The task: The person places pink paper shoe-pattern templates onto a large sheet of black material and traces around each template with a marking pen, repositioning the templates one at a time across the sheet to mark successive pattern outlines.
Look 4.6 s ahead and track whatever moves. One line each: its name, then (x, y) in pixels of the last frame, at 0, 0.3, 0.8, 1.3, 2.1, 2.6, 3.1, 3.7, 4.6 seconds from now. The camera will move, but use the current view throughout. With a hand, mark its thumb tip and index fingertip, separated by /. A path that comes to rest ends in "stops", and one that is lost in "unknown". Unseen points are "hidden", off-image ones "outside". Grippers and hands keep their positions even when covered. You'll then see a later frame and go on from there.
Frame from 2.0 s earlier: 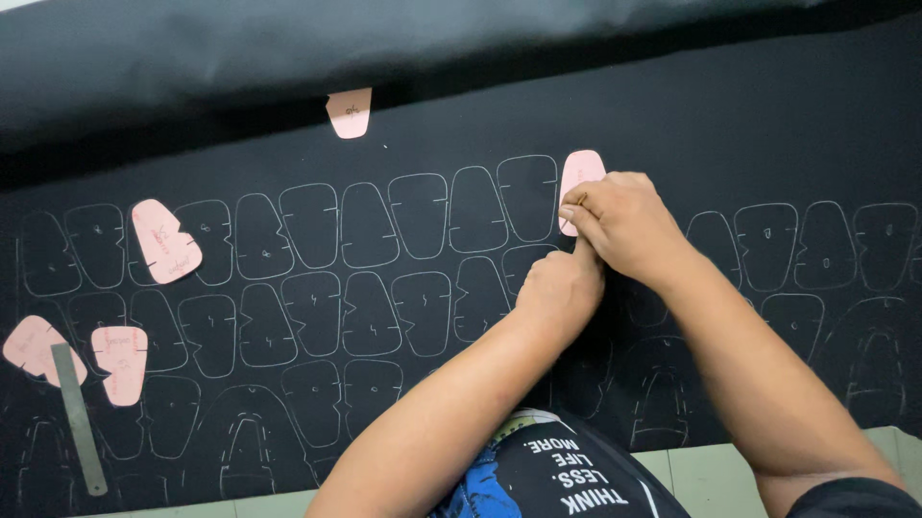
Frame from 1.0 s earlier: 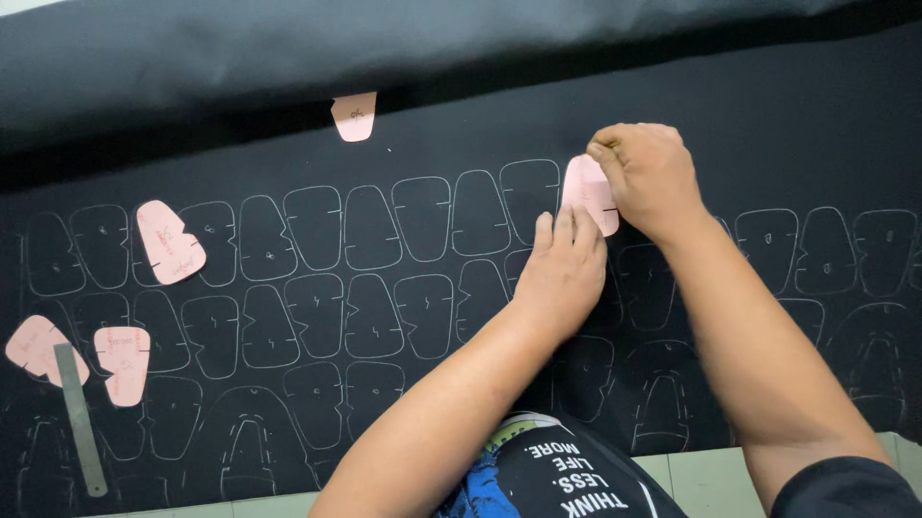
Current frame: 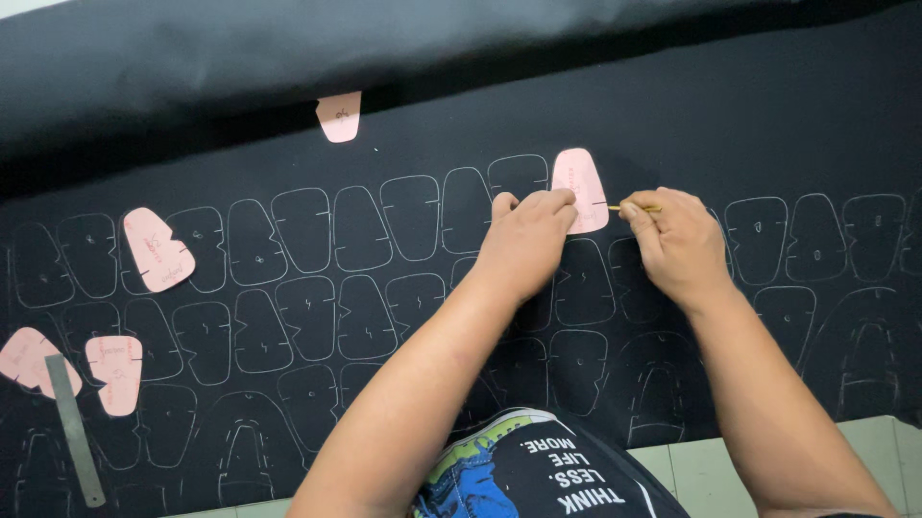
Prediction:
pink tapered paper template with two side slits: (581, 190) (581, 190) (579, 185) (550, 201) (550, 201) (550, 201) (550, 201) (581, 188) (655, 260)
thin gold marking pen: (632, 209) (608, 232) (696, 314) (779, 392) hidden hidden (748, 378) (752, 349) (757, 300)
left hand: (559, 229)/(574, 215) (551, 220)/(572, 215) (544, 240)/(571, 216) (536, 418)/(527, 350) (498, 484)/(489, 420) (507, 475)/(495, 418) (562, 420)/(545, 353) (549, 426)/(531, 351) (472, 304)/(447, 264)
right hand: (629, 208)/(627, 209) (600, 232)/(606, 225) (580, 238)/(578, 236) (745, 398)/(775, 378) (697, 482)/(740, 465) (704, 465)/(745, 448) (730, 395)/(743, 360) (594, 261)/(590, 174) (707, 322)/(720, 294)

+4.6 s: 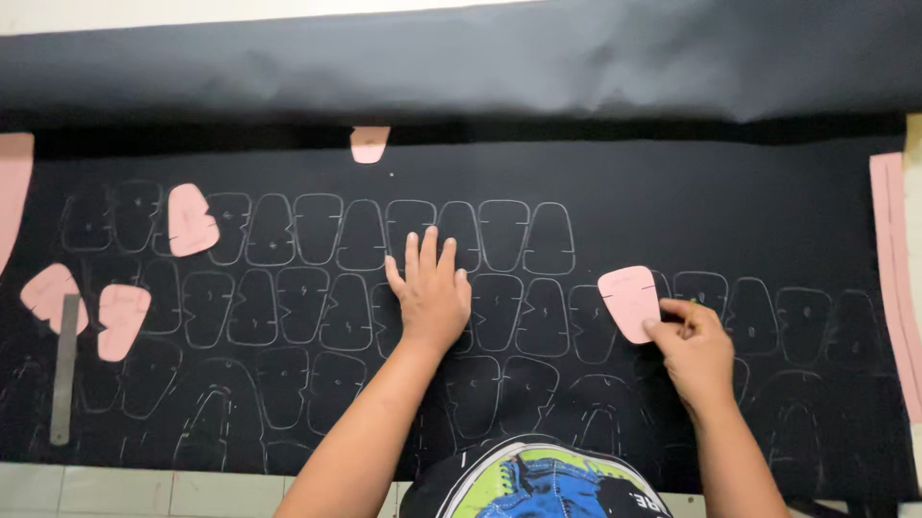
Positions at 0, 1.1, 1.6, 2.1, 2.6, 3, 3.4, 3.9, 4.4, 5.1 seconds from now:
pink tapered paper template with two side slits: (631, 302) (578, 244) (577, 241) (574, 240) (574, 239) (578, 233) (568, 246) (568, 238) (581, 235) (580, 238)
thin gold marking pen: (690, 308) (642, 230) (641, 229) (636, 229) hidden hidden hidden hidden hidden (621, 207)
left hand: (465, 274)/(451, 238) (557, 255)/(574, 226) (557, 251)/(573, 222) (582, 261)/(570, 220) (592, 274)/(587, 250) (593, 293)/(585, 279) (596, 281)/(585, 254) (598, 268)/(595, 242) (586, 259)/(590, 239) (574, 247)/(588, 241)
right hand: (650, 320)/(664, 303) (608, 241)/(617, 239) (607, 237)/(616, 236) (605, 235)/(612, 237) (614, 203)/(612, 208) (574, 231)/(581, 238) (572, 203)/(577, 208) (570, 195)/(572, 198) (605, 185)/(606, 183) (614, 208)/(615, 206)

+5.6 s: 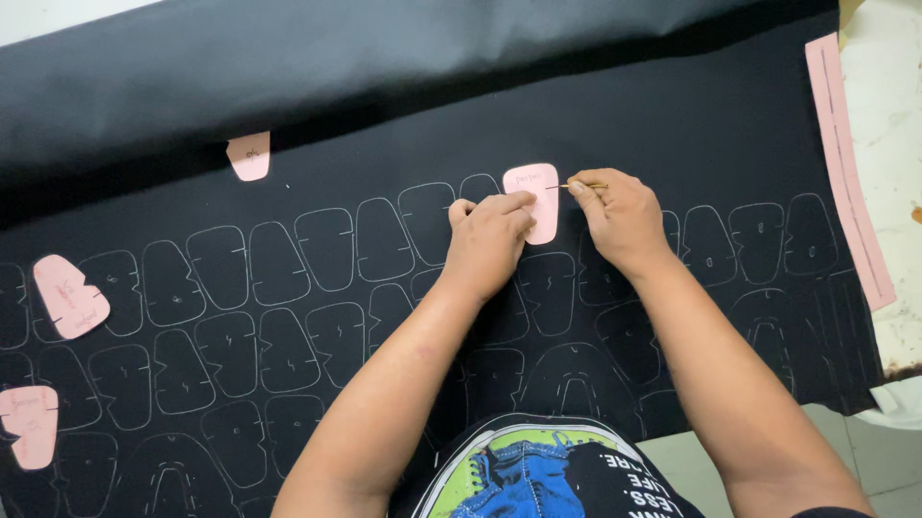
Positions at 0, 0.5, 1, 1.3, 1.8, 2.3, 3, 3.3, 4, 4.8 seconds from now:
pink tapered paper template with two side slits: (534, 200) (535, 201) (535, 200) (532, 201) (561, 161) (592, 182) (592, 179) (592, 179) (590, 178) (579, 174)
thin gold marking pen: (581, 186) (563, 239) (560, 193) (559, 169) (604, 171) (649, 173) (641, 176) (641, 177) hidden hidden
left hand: (521, 228)/(530, 227) (516, 222)/(528, 226) (525, 231)/(524, 226) (526, 241)/(517, 211) (526, 236)/(512, 172) (571, 227)/(567, 196) (574, 221)/(565, 194) (573, 220)/(565, 193) (596, 228)/(582, 193) (595, 243)/(576, 197)
right hand: (574, 184)/(574, 182) (553, 239)/(559, 236) (556, 199)/(551, 202) (540, 181)/(542, 152) (590, 151)/(587, 144) (614, 191)/(623, 183) (609, 188)/(615, 186) (609, 188)/(615, 190) (628, 150)/(623, 159) (585, 178)/(587, 181)

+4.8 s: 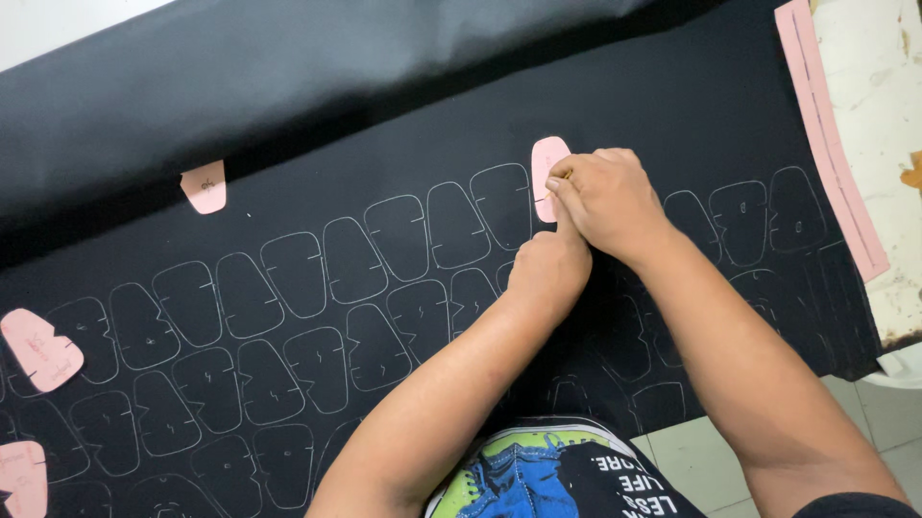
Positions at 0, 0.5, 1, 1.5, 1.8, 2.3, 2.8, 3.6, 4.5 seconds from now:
pink tapered paper template with two side slits: (549, 173) (551, 176) (559, 174) (559, 176) (560, 178) (562, 176) (558, 170) (628, 251) (690, 270)
thin gold marking pen: hidden (550, 132) (592, 154) (602, 181) (611, 187) (619, 201) (561, 213) hidden hidden
left hand: (573, 242)/(549, 197) (573, 230)/(563, 203) (561, 229)/(558, 212) (540, 214)/(556, 205) (533, 212)/(554, 201) (531, 210)/(554, 204) (533, 210)/(546, 210) (500, 404)/(485, 366) (309, 341)/(268, 325)
right hand: (550, 181)/(553, 183) (544, 130)/(545, 133) (591, 150)/(590, 153) (603, 177)/(601, 177) (611, 188)/(609, 184) (616, 202)/(615, 200) (551, 216)/(553, 211) (639, 256)/(639, 247) (697, 275)/(716, 254)

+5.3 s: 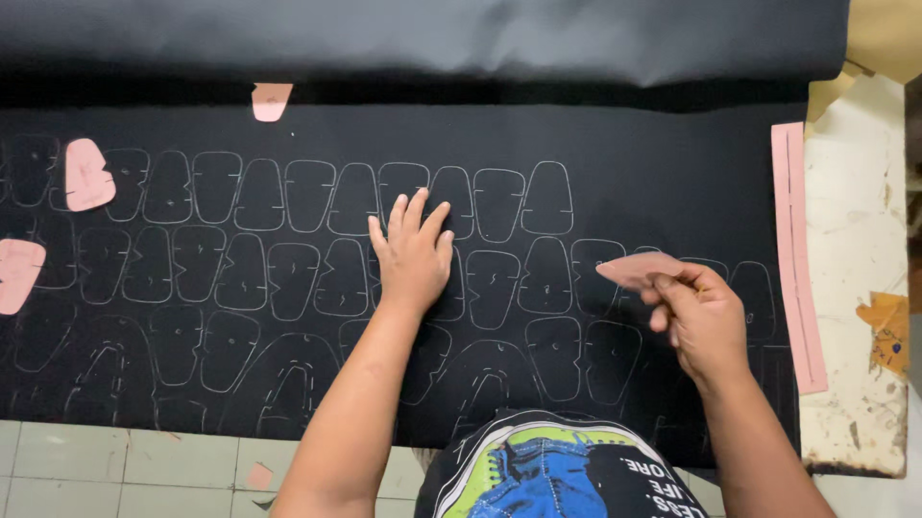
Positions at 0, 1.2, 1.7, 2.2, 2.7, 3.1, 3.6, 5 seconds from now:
pink tapered paper template with two side slits: (640, 270) (605, 187) (604, 189) (602, 184) (594, 184) (588, 189) (589, 178) (605, 181)
thin gold marking pen: hidden (643, 183) (639, 185) (644, 173) (590, 204) hidden hidden (637, 195)
left hand: (449, 237)/(443, 206) (569, 220)/(583, 193) (580, 221)/(581, 192) (594, 234)/(595, 222) (612, 249)/(602, 238) (621, 239)/(612, 213) (617, 231)/(614, 212) (586, 203)/(593, 203)
right hand: (663, 280)/(659, 277) (618, 202)/(634, 181) (616, 203)/(634, 185) (623, 182)/(633, 172) (590, 190)/(590, 192) (589, 161)/(590, 161) (591, 144)/(589, 145) (635, 197)/(633, 195)

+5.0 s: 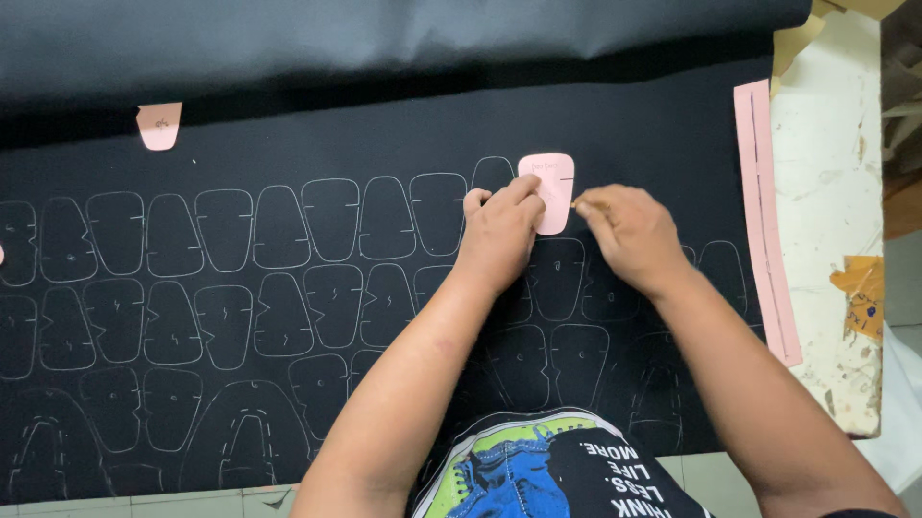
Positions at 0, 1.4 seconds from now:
pink tapered paper template with two side slits: (549, 191) (607, 181)
thin gold marking pen: (585, 206) (666, 163)
left hand: (531, 217)/(538, 218) (539, 223)/(540, 189)
right hand: (582, 208)/(581, 204) (639, 179)/(646, 172)

